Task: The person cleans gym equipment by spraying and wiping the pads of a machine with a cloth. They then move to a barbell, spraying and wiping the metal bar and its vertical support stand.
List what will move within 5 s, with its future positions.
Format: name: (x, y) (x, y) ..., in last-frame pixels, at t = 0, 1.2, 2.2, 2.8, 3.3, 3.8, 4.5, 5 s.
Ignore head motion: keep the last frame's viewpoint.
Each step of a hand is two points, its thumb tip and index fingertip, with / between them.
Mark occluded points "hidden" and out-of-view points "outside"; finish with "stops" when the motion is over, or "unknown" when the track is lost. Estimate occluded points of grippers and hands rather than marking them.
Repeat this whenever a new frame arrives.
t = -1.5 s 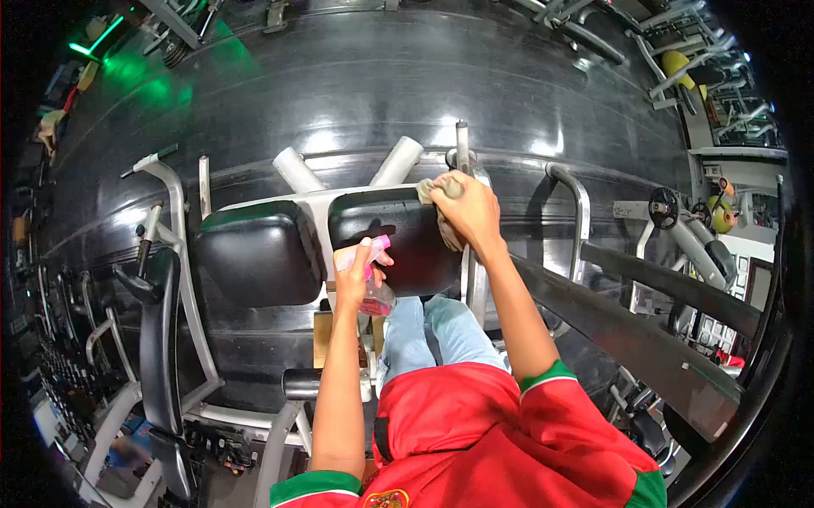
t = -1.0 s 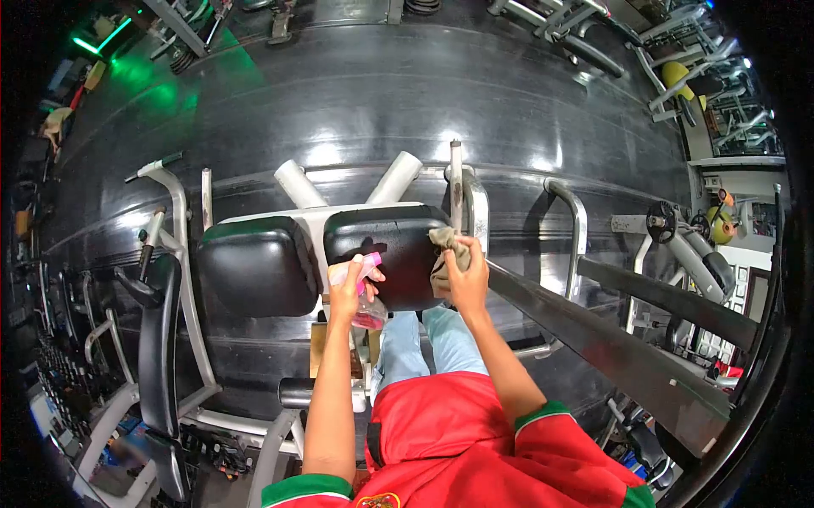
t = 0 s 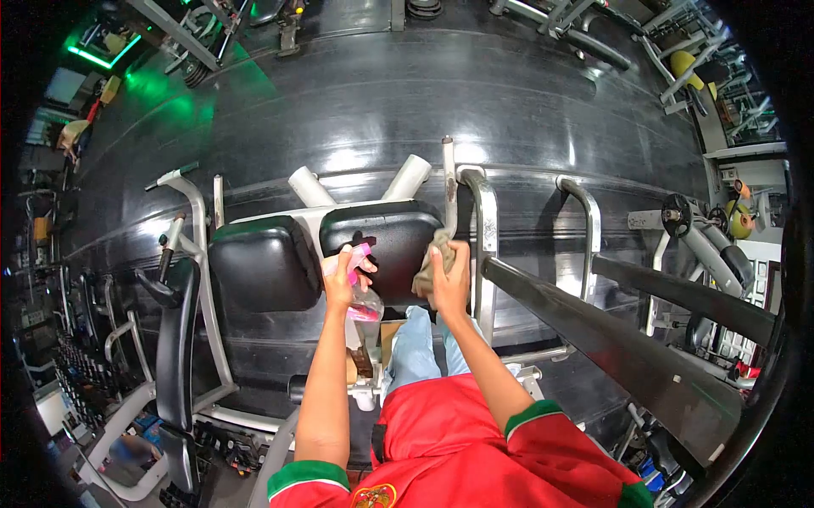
pink spray bottle: (360, 286) (355, 339) (338, 356) (320, 354) (313, 360) (311, 371) (323, 365) (320, 371)
beige cleaning cloth: (434, 264) (403, 269) (366, 238) (358, 240) (327, 256) (331, 255) (358, 272) (327, 265)
left hand: (346, 246)/(366, 264) (332, 295)/(351, 297) (341, 336)/(346, 334) (316, 328)/(321, 322) (302, 334)/(313, 333) (295, 348)/(306, 344) (306, 342)/(315, 336) (302, 349)/(311, 341)
right hand: (436, 250)/(446, 246) (407, 280)/(402, 267) (361, 243)/(359, 227) (349, 239)/(345, 224) (331, 267)/(328, 255) (317, 249)/(314, 246) (336, 291)/(332, 285) (330, 273)/(321, 267)

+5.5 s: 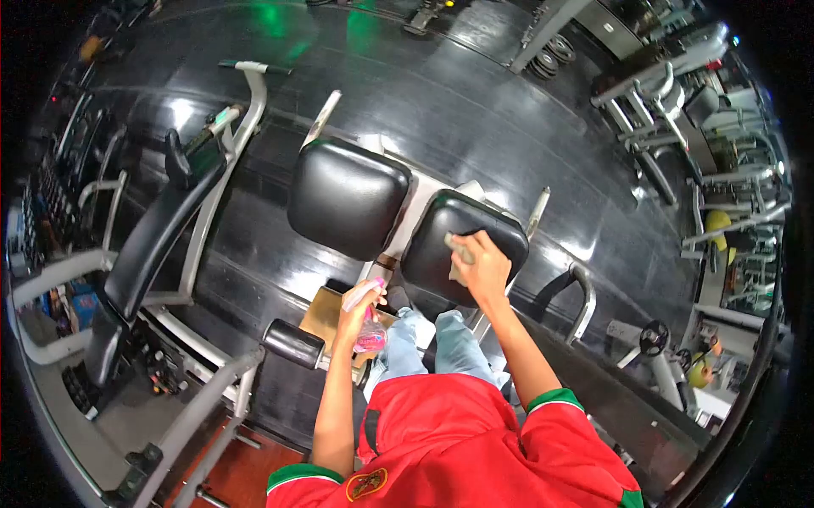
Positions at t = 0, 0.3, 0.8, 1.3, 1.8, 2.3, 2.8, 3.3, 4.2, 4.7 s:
pink spray bottle: (369, 319) (386, 316) (400, 327) (424, 327) (429, 323) (441, 331) (436, 355) (431, 364) (448, 343) (430, 360)
beige cleaning cloth: (459, 254) (433, 277) (459, 282) (474, 287) (502, 283) (525, 283) (498, 305) (472, 319) (460, 340) (475, 308)
left hand: (377, 287)/(383, 290) (397, 287)/(402, 289) (416, 298)/(418, 301) (440, 298)/(442, 298) (445, 295)/(447, 294) (454, 302)/(452, 296) (446, 331)/(443, 325) (442, 342)/(438, 338) (469, 318)/(462, 325) (445, 338)/(443, 342)
right hand: (454, 256)/(455, 240) (429, 286)/(427, 270) (454, 290)/(457, 275) (469, 293)/(474, 283) (496, 285)/(504, 276) (527, 277)/(531, 274) (513, 280)/(513, 274) (492, 299)/(487, 291) (475, 331)/(471, 322) (472, 310)/(481, 303)

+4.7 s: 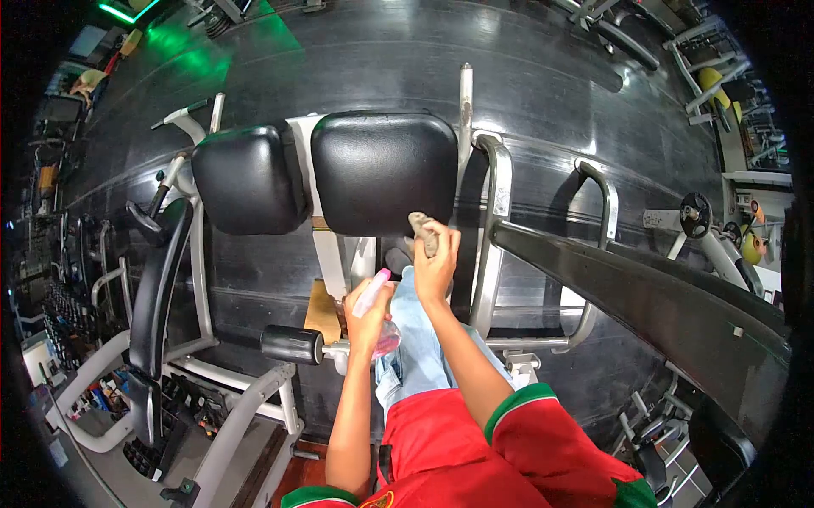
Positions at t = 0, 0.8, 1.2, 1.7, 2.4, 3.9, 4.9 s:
pink spray bottle: (380, 316) (366, 324) (357, 327) (345, 329) (338, 325) (323, 341) (334, 324)
beige cleaning cloth: (424, 234) (416, 242) (392, 230) (371, 217) (347, 217) (345, 255) (415, 258)
left hand: (389, 283)/(392, 289) (370, 292)/(375, 297) (356, 295)/(362, 299) (339, 298)/(345, 292) (333, 299)/(339, 300) (313, 315)/(321, 313) (331, 296)/(338, 293)
right hand: (422, 238)/(429, 225) (421, 249)/(413, 234) (399, 239)/(390, 225) (379, 224)/(369, 212) (343, 227)/(338, 223) (356, 240)/(341, 241) (437, 238)/(430, 232)

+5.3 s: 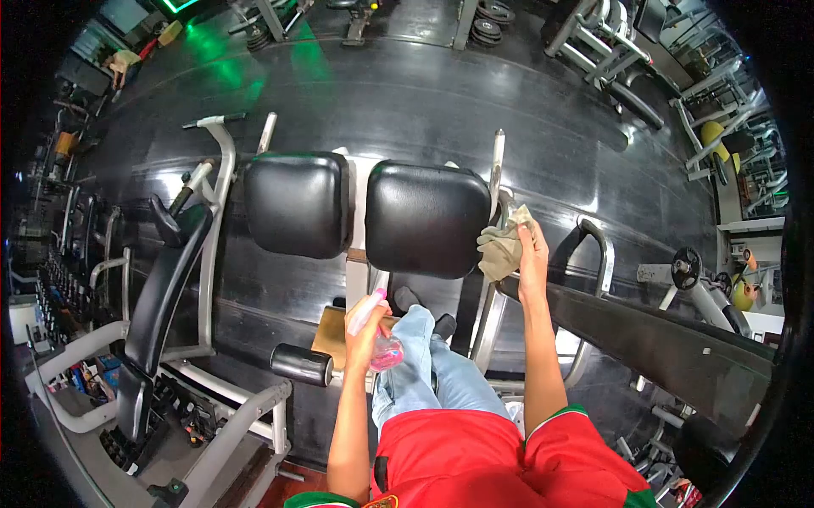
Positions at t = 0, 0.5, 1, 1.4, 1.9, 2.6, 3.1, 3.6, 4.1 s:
pink spray bottle: (380, 334) (355, 319) (303, 252) (291, 244) (279, 249) (280, 252) (281, 247) (266, 241) (264, 224)
beige cleaning cloth: (502, 245) (475, 268) (387, 221) (339, 174) (321, 181) (329, 168) (307, 187) (289, 163) (299, 149)
left hand: (383, 305)/(387, 306) (346, 280)/(352, 287) (301, 212)/(305, 229) (294, 211)/(297, 223) (276, 217)/(284, 217) (277, 219)/(284, 222) (276, 211)/(283, 212) (264, 211)/(270, 212) (263, 197)/(272, 200)
right hand: (523, 225)/(516, 216) (486, 235)/(477, 224) (397, 188)/(384, 178) (338, 160)/(341, 152) (322, 187)/(316, 174) (327, 169)/(327, 161) (312, 195)/(306, 182) (289, 168)/(289, 158) (298, 150)/(298, 143)

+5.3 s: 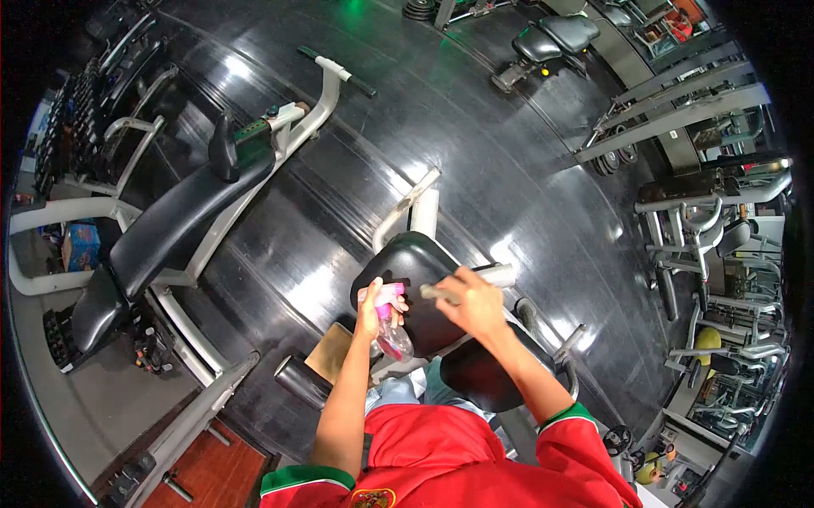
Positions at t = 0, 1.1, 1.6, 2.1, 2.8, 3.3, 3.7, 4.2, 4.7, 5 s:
pink spray bottle: (390, 321) (389, 324) (386, 324) (387, 324) (388, 324) (387, 322) (388, 324) (388, 325) (392, 324) (398, 346)
beige cleaning cloth: (439, 293) (421, 262) (424, 260) (385, 255) (443, 258) (434, 261) (483, 309) (480, 312) (439, 344) (440, 365)
left hand: (374, 277)/(398, 292) (365, 282)/(397, 295) (366, 283)/(400, 297) (366, 283)/(400, 300) (367, 283)/(399, 297) (364, 279)/(396, 296) (363, 278)/(394, 296) (362, 275)/(389, 294) (364, 277)/(392, 295) (399, 314)/(411, 324)
right hand: (441, 301)/(443, 290) (418, 266)/(419, 253) (421, 265)/(423, 252) (388, 258)/(389, 248) (423, 237)/(429, 234) (421, 240)/(428, 233) (481, 293)/(488, 292) (486, 288)/(489, 290) (451, 338)/(461, 337) (447, 356)/(457, 349)

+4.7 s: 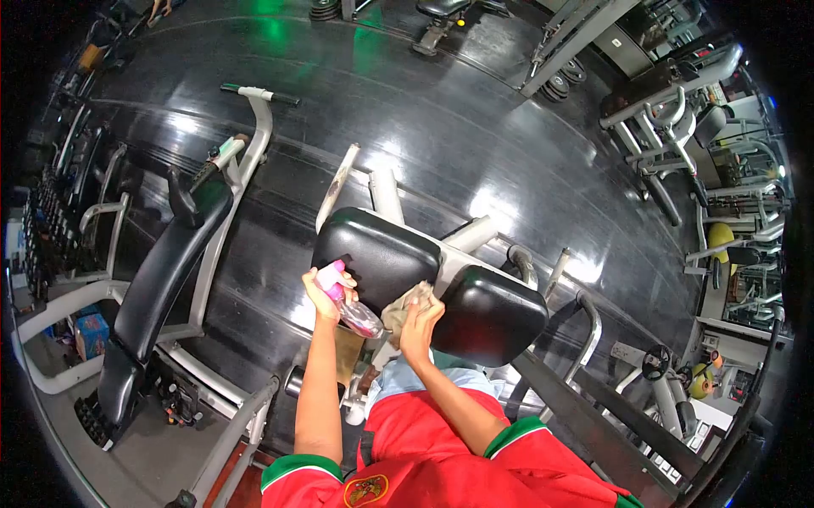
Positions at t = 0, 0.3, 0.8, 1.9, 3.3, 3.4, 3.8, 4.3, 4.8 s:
pink spray bottle: (350, 302) (357, 321) (368, 347) (362, 365) (344, 357) (340, 354) (336, 345) (328, 342) (319, 339)
beige cleaning cloth: (406, 309) (414, 331) (443, 326) (384, 304) (357, 302) (363, 292) (359, 285) (333, 267) (327, 253)
left hand: (309, 265)/(342, 274) (346, 288)/(367, 296) (371, 323)/(378, 331) (340, 344)/(361, 345) (314, 333)/(338, 331) (313, 330)/(337, 329) (310, 320)/(333, 318) (301, 320)/(324, 318) (294, 318)/(315, 316)
right hand: (414, 299)/(428, 296) (417, 319)/(428, 310) (451, 308)/(453, 295) (395, 313)/(384, 304) (361, 304)/(358, 292) (366, 291)/(363, 281) (343, 295)/(333, 288) (336, 269)/(327, 259) (330, 253)/(325, 245)

